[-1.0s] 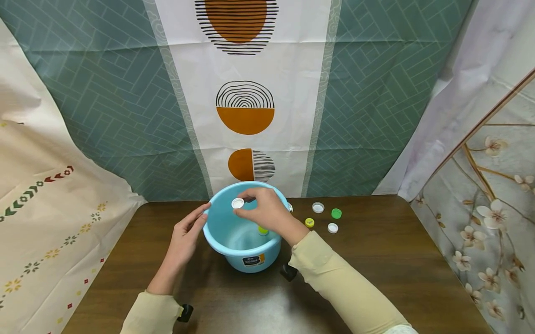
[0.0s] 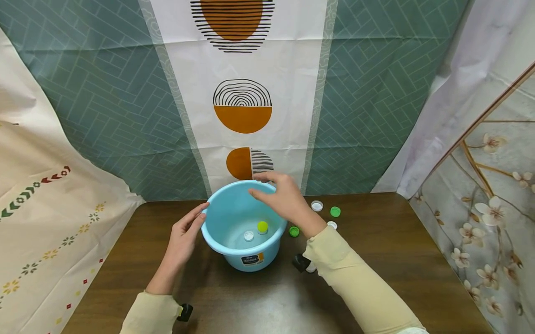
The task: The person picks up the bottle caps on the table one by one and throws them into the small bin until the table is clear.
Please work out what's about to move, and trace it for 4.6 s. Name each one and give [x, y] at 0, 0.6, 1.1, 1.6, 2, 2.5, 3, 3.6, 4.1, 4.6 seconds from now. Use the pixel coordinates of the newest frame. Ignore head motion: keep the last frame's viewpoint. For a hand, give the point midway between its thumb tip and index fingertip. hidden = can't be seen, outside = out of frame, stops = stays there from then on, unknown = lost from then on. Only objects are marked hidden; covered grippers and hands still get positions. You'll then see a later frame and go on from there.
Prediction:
white bottle cap: [332, 225] [332, 225] [332, 225] [332, 225] [332, 225] [330, 226] [330, 226] [335, 216] [333, 205] [325, 193]
right hand: [249, 184] [317, 179] [336, 196] [333, 216] [329, 226] [328, 229] [329, 229] [333, 217] [332, 206] [323, 194]

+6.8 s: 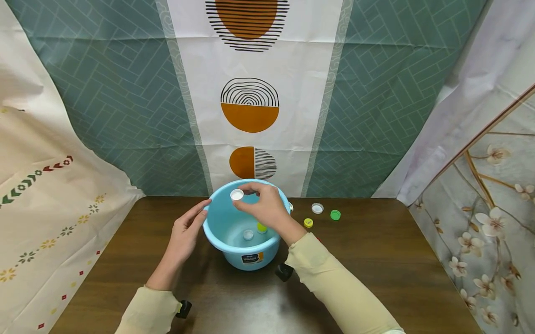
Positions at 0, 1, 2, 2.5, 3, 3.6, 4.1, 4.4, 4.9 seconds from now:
white bottle cap: [237, 194] [233, 235] stops
white bottle cap: [309, 267] [309, 267] [309, 267] [309, 267] [309, 267] [309, 267] [309, 265] [311, 261] [316, 253]
right hand: [233, 197] [231, 196] [300, 195] [315, 224] [315, 249] [307, 268] [306, 270] [308, 266] [314, 256]

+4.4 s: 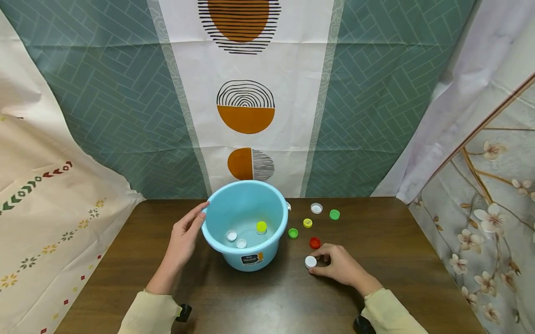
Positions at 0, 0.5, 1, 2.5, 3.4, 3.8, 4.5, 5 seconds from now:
white bottle cap: [310, 262] [315, 253] [328, 226] [305, 178] [255, 183] [240, 189] [233, 196] [231, 235]
right hand: [307, 267] [312, 256] [326, 230] [301, 181] [252, 185] [236, 192] [229, 197] [235, 194]

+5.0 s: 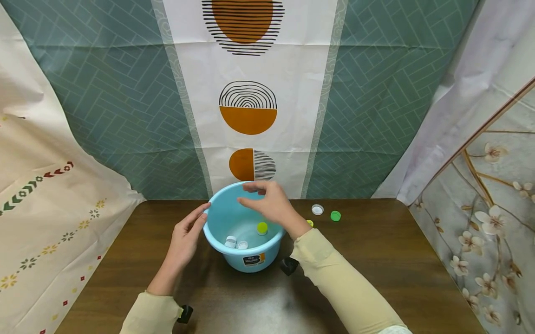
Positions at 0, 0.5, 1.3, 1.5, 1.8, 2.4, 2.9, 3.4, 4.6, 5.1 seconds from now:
right hand: [237, 194] [272, 180] [329, 184] [336, 186] [342, 192] [337, 210] [334, 215] [333, 215] [332, 221] [336, 217]

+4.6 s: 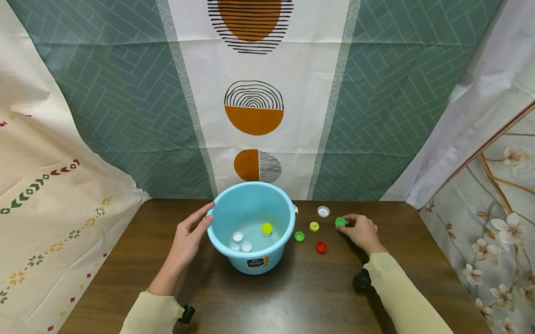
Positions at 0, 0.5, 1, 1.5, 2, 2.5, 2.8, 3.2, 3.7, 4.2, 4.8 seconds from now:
green bottle cap: [340, 222] [345, 219] [348, 210] [340, 199] [323, 188] [306, 184] [293, 183] [277, 186] [257, 192] [242, 201] [240, 209]
right hand: [338, 224] [343, 220] [344, 210] [337, 199] [319, 188] [302, 184] [290, 184] [274, 186] [252, 194] [237, 204] [232, 206]

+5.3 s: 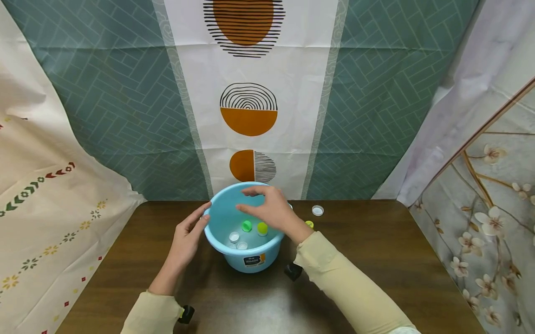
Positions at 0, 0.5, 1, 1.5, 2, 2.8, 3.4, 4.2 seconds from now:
red bottle cap: [316, 245] [316, 245] [316, 245] [316, 245] [316, 245] [317, 244] [318, 241] [323, 220]
right hand: [236, 200] [267, 189] [306, 197] [313, 222] [311, 239] [313, 247] [315, 244] [320, 223]

